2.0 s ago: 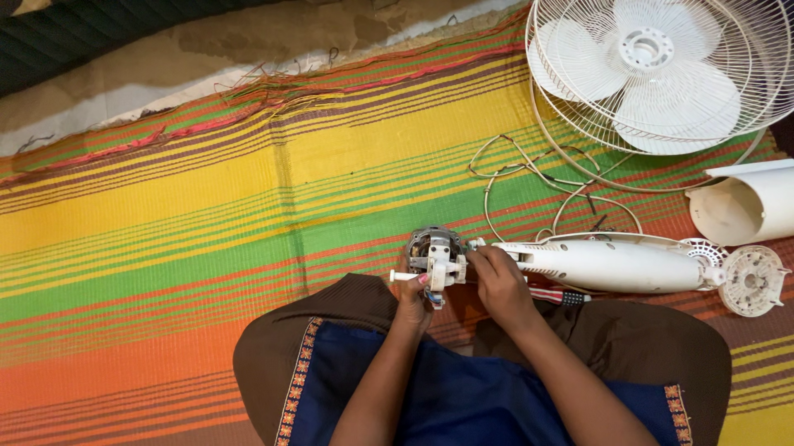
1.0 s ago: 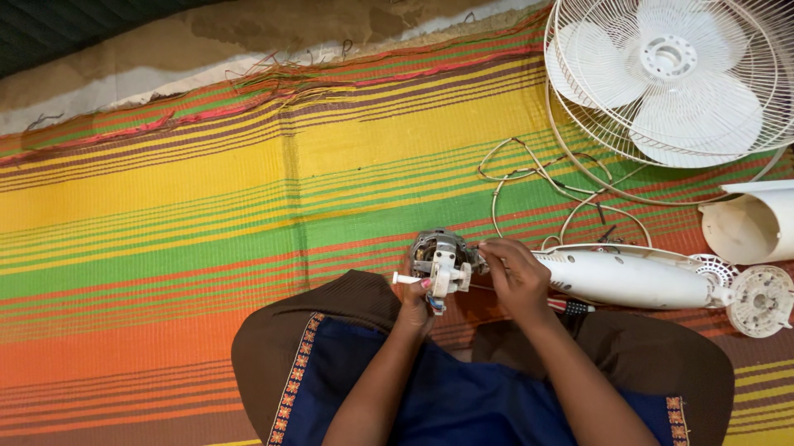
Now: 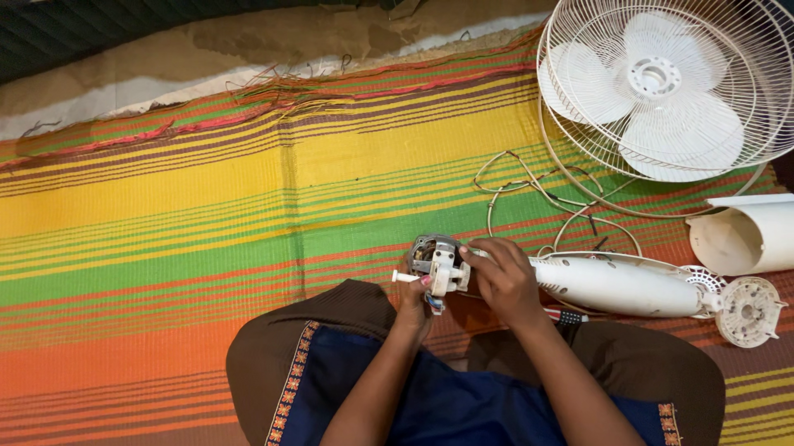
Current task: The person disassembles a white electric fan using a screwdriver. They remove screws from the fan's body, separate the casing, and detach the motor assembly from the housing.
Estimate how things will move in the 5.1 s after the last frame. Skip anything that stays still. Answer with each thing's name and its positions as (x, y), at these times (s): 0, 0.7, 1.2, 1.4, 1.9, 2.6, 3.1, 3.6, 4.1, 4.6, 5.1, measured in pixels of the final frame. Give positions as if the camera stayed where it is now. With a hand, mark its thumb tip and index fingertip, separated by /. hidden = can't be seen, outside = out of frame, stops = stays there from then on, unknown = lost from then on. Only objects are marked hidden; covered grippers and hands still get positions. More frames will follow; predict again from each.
metal fan motor with white gearbox: (438, 265) (438, 261) (440, 261) (439, 260) (439, 262) (439, 263) (448, 278) (450, 280) (445, 282) (444, 280) (442, 275)
left hand: (427, 277)/(429, 244) (427, 274)/(428, 241) (429, 274)/(426, 240) (428, 276)/(424, 241) (429, 274)/(431, 242) (429, 278)/(426, 244) (443, 310)/(426, 238) (442, 322)/(422, 238) (436, 324)/(419, 238) (431, 324)/(413, 238) (440, 315)/(412, 238)
right hand: (480, 263)/(464, 248) (471, 256)/(473, 244) (465, 246)/(468, 240) (464, 245)/(470, 243) (476, 249)/(477, 235) (481, 288)/(490, 241) (472, 334)/(472, 232) (498, 263)/(469, 228) (432, 236)/(434, 243) (427, 234)/(433, 237) (430, 225)/(437, 236)

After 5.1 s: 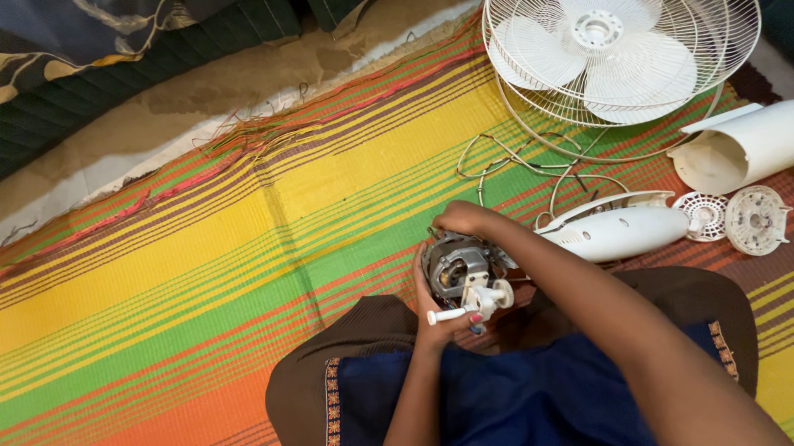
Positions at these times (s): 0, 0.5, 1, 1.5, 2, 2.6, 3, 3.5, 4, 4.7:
metal fan motor with white gearbox: (462, 274) (459, 269) (460, 271) (461, 273) (469, 271) (482, 274) (485, 274) (498, 277) (508, 284) (497, 278)
long white fan stand body: (610, 232) (619, 225) (622, 225) (622, 225) (616, 215) (630, 214) (633, 214) (647, 209) (658, 212) (649, 213)
left hand: (477, 314)/(424, 246) (470, 294)/(432, 253) (462, 282)/(437, 260) (468, 287)/(435, 261) (488, 302)/(439, 253) (499, 308)/(443, 251) (504, 312)/(446, 248) (517, 331)/(461, 249) (525, 343)/(468, 252) (516, 330)/(465, 257)
right hand: (433, 228)/(442, 237) (514, 277)/(501, 248) (492, 282)/(485, 251) (481, 247)/(481, 240) (497, 252)/(498, 240) (509, 256)/(512, 243) (514, 262)/(518, 245) (533, 281)/(524, 235) (545, 288)/(518, 237) (526, 274)/(514, 238)

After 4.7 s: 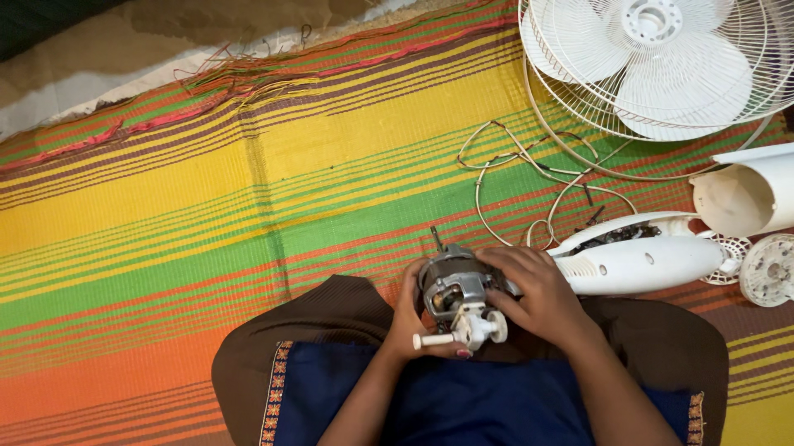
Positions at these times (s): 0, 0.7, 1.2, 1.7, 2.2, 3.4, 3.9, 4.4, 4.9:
metal fan motor with white gearbox: (457, 292) (445, 272) (440, 264) stops
long white fan stand body: (634, 260) (631, 250) (620, 247) stops
left hand: (464, 351)/(431, 259) (450, 313)/(417, 244) (442, 294)/(416, 239) (446, 297)/(417, 237) (449, 303)/(414, 238) (447, 297)/(414, 236) stops
right hand: (487, 295)/(483, 255) (544, 242)/(543, 232) (481, 294)/(477, 251) (485, 281)/(473, 247) (486, 283)/(473, 248) (491, 247)/(489, 235) (477, 249)/(474, 240) (470, 253)/(467, 247) (467, 254)/(467, 249)

